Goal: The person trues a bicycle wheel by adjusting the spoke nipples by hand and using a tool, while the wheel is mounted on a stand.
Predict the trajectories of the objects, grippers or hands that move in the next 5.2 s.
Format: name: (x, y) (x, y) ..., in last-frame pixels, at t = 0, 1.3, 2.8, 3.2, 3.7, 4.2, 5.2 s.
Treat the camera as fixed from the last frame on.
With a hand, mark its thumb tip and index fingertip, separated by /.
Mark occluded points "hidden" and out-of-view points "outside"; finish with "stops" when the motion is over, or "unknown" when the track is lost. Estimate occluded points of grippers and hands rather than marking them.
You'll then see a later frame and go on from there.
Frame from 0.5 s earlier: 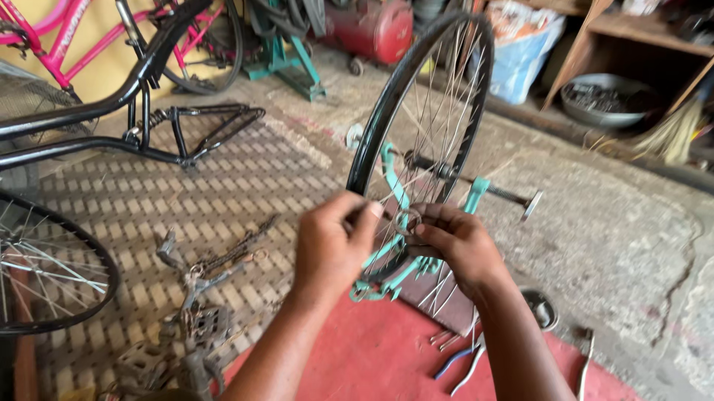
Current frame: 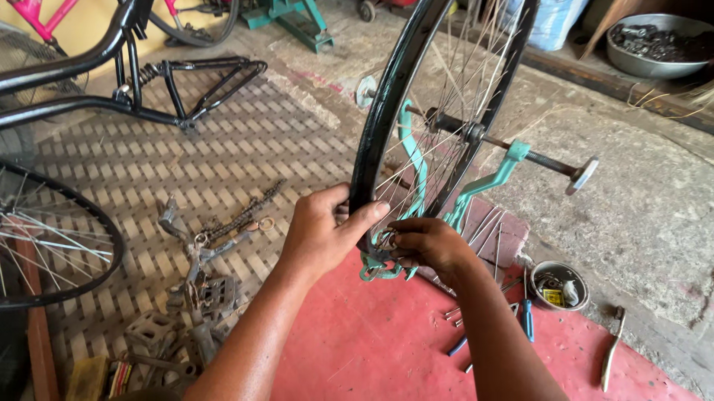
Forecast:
black spoked bicycle wheel: (444, 111) (438, 118) (440, 113) (444, 116) (447, 104) (424, 118) (408, 115)
round metal spoke wrench: (386, 239) (379, 233) (381, 222) hidden hidden hidden hidden
blue-handled pliers: (466, 346) (466, 346) (466, 346) (466, 346) (497, 320) (519, 314) (368, 285)
left hand: (382, 207)/(367, 210) (377, 259)/(371, 245) (378, 254)/(369, 237) (380, 255)/(370, 243) (381, 255)/(372, 241) (363, 271)/(349, 252) (393, 241)/(412, 257)
right hand: (399, 239)/(392, 229) (387, 240)/(385, 234) (385, 234)/(377, 224) (475, 235)/(474, 238) (465, 342)/(500, 341) (500, 332)/(504, 333) (399, 279)/(399, 265)

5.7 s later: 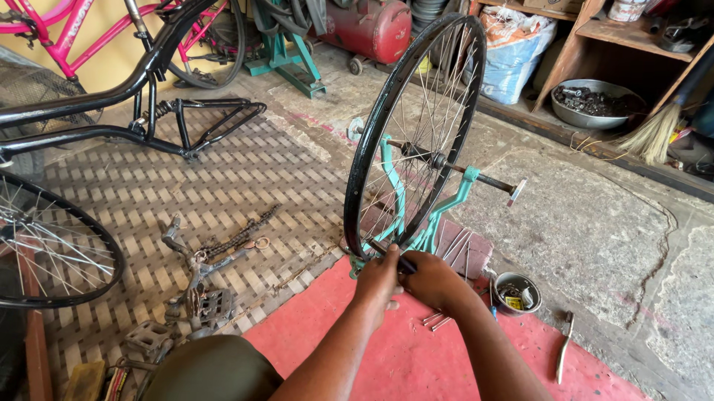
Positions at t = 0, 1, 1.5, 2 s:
left hand: (396, 250)/(401, 267) (397, 245)/(396, 253) (395, 242)/(400, 251) (397, 242)/(395, 253)

